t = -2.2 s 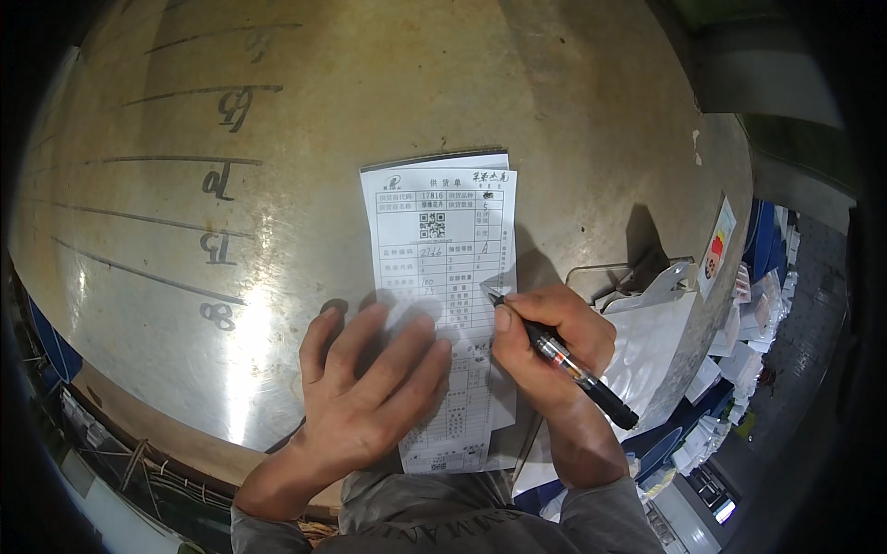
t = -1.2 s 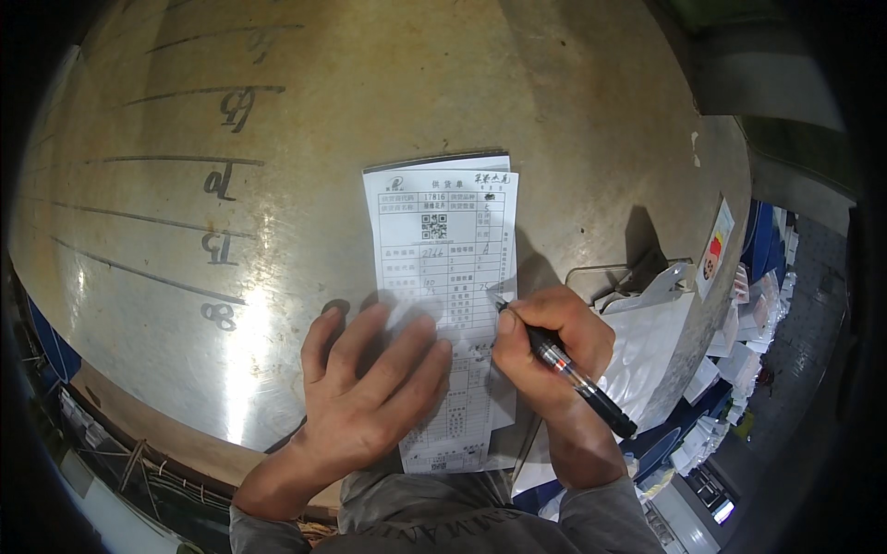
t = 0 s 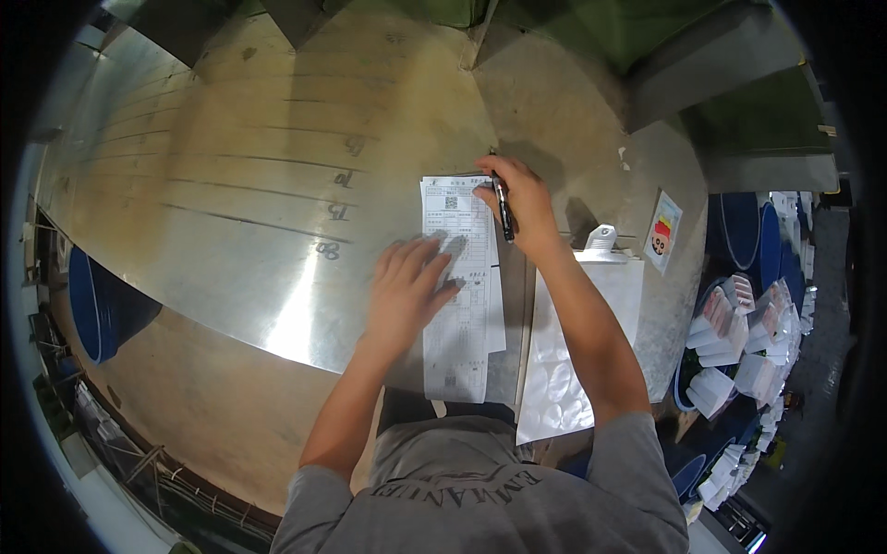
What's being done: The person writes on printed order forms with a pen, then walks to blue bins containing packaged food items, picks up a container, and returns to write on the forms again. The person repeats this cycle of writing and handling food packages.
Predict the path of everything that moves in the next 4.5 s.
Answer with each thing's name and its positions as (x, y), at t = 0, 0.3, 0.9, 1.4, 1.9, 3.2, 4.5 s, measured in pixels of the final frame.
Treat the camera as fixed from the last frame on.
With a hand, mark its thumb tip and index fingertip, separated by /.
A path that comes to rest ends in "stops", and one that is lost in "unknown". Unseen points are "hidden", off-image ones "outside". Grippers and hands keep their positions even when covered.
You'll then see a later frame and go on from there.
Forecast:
black pen: (502, 202) (520, 195) (583, 217) (592, 312) (595, 309) (595, 309) hidden
long printed order form: (457, 284) (459, 284) (473, 291) (484, 333) (588, 474) (665, 520) (716, 491)
left hand: (451, 290)/(444, 256) (448, 284)/(440, 248) (454, 273)/(435, 243) (441, 368)/(445, 356) (541, 455)/(539, 441) (670, 512)/(671, 506) (714, 488)/(710, 485)
right hand: (481, 192)/(482, 166) (490, 176)/(494, 159) (541, 182)/(547, 173) (598, 300)/(597, 281) (656, 457)/(672, 441) (680, 518)/(679, 512) (715, 510)/(711, 498)

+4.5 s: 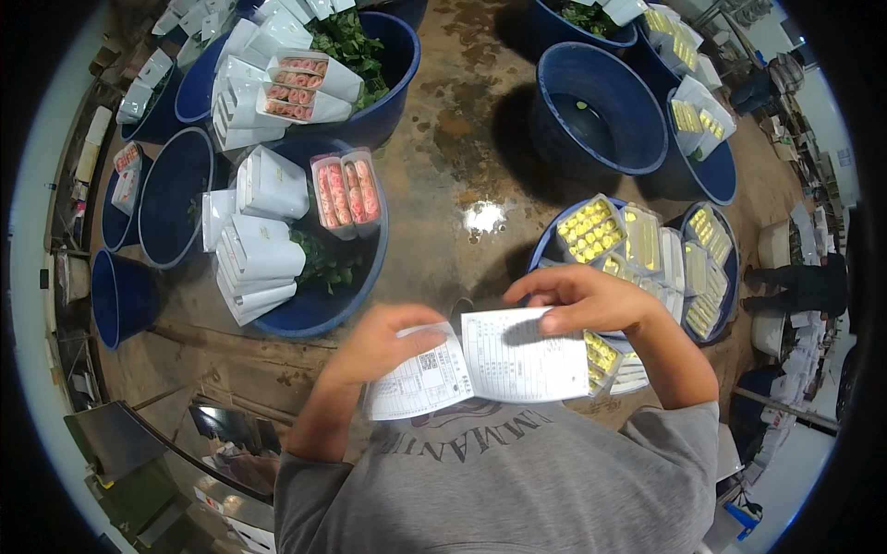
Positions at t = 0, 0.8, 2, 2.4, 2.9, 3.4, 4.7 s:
long printed order form: (423, 377) (445, 142) outside outside outside outside outside
small printed form stub: (525, 355) (522, 95) outside outside outside outside outside
left hand: (441, 339)/(447, 328) (441, 164)/(449, 147) outside outside outside outside outside
right hand: (534, 329)/(507, 297) (542, 77)/(539, 76) outside outside outside outside outside

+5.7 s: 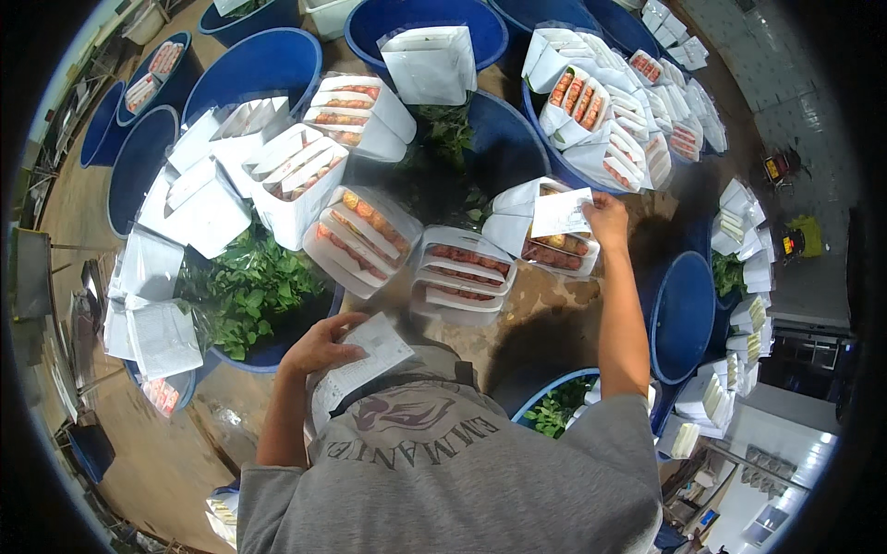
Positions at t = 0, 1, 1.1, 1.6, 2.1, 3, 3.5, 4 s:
long printed order form: (358, 364) (362, 364) (359, 366) (357, 367) (357, 367) (238, 383) (164, 455) (166, 480)
small printed form stub: (563, 212) (542, 212) (535, 212) (530, 212) (530, 212) hidden hidden hidden
left hand: (363, 355)/(367, 321) (365, 351)/(368, 319) (362, 352)/(366, 319) (360, 353)/(361, 320) (361, 352)/(363, 320) (234, 377)/(219, 339) (177, 475)/(170, 466) (173, 489)/(170, 484)
right hand: (582, 203)/(586, 197) (558, 207)/(564, 202) (548, 210)/(557, 204) (547, 210)/(551, 207) (549, 209)/(548, 210) (252, 367)/(256, 356) (163, 438)/(164, 430) (155, 479)/(154, 474)

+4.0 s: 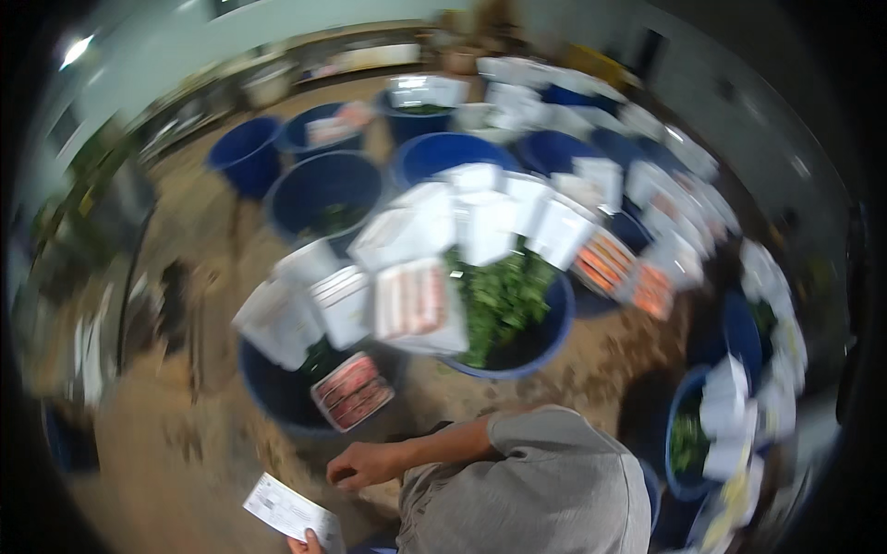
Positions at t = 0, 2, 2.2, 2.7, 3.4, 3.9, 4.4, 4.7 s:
long printed order form: (294, 514) (708, 262) (715, 260) (710, 247) stops
left hand: (309, 527)/(294, 522) (708, 264)/(706, 257) (716, 262)/(712, 256) (714, 250)/(709, 245) (721, 251)/(716, 250) stops
right hand: (341, 488)/(336, 483) (705, 313)/(703, 314) (700, 276)/(699, 273) (692, 269)/(690, 262) (701, 260)/(700, 254) stops

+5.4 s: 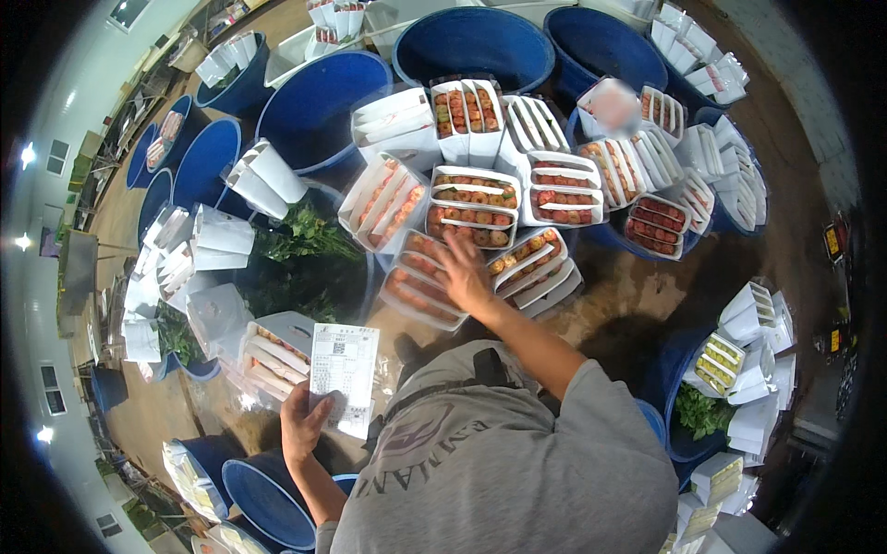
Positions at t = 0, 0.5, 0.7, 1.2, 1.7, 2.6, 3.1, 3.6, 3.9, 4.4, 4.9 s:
long printed order form: (342, 379) (347, 375) (345, 374) (339, 382) (340, 382) (339, 377) (338, 375) (313, 385) (286, 390) (283, 393) (293, 364)
left hand: (330, 397)/(324, 382) (330, 397)/(326, 379) (328, 395)/(324, 380) (326, 403)/(321, 388) (327, 402)/(321, 387) (327, 395)/(322, 380) (326, 396)/(321, 381) (303, 404)/(297, 391) (273, 407)/(269, 394) (269, 409)/(266, 392) (278, 381)/(275, 362)
right hand: (440, 271)/(434, 242) (481, 269)/(488, 240) (435, 271)/(431, 240) (455, 252)/(444, 233) (410, 254)/(408, 217) (488, 253)/(495, 231) (496, 149)/(506, 122) (378, 322)/(377, 314) (412, 326)/(413, 319) (420, 360)/(422, 353) (403, 329)/(403, 325)

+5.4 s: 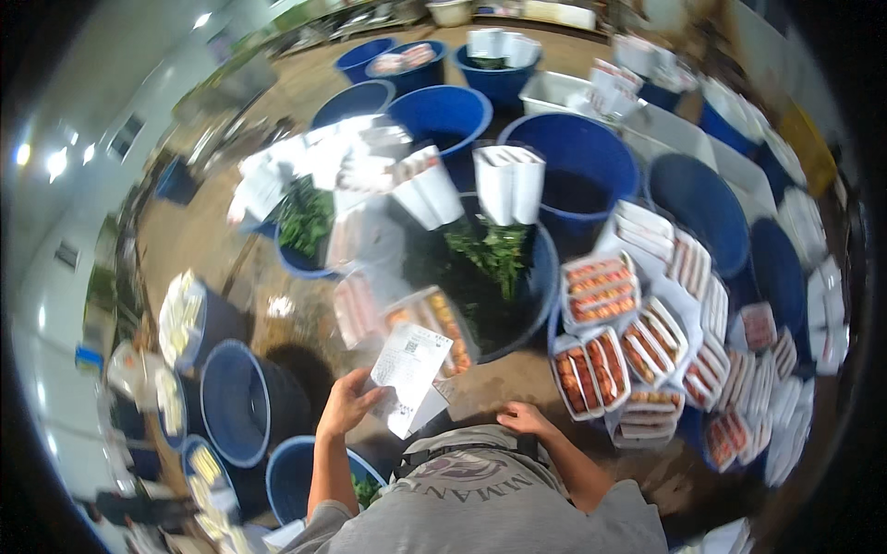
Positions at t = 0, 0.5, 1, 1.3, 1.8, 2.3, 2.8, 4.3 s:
long printed order form: (409, 377) (260, 361) (219, 333) (189, 311) (170, 282) (163, 233) (158, 213) (199, 155)
left hand: (383, 392)/(382, 378) (255, 371)/(254, 364) (212, 338)/(212, 335) (184, 313)/(183, 313) (168, 283)/(168, 283) (160, 231)/(159, 230) (156, 210)/(156, 209) (200, 152)/(203, 149)
right hand: (495, 419)/(495, 412) (333, 404)/(335, 397) (301, 316)/(305, 315) (241, 276)/(242, 278) (205, 245)/(208, 245) (203, 211)/(207, 210) (189, 188)/(193, 188) (198, 136)/(200, 136)

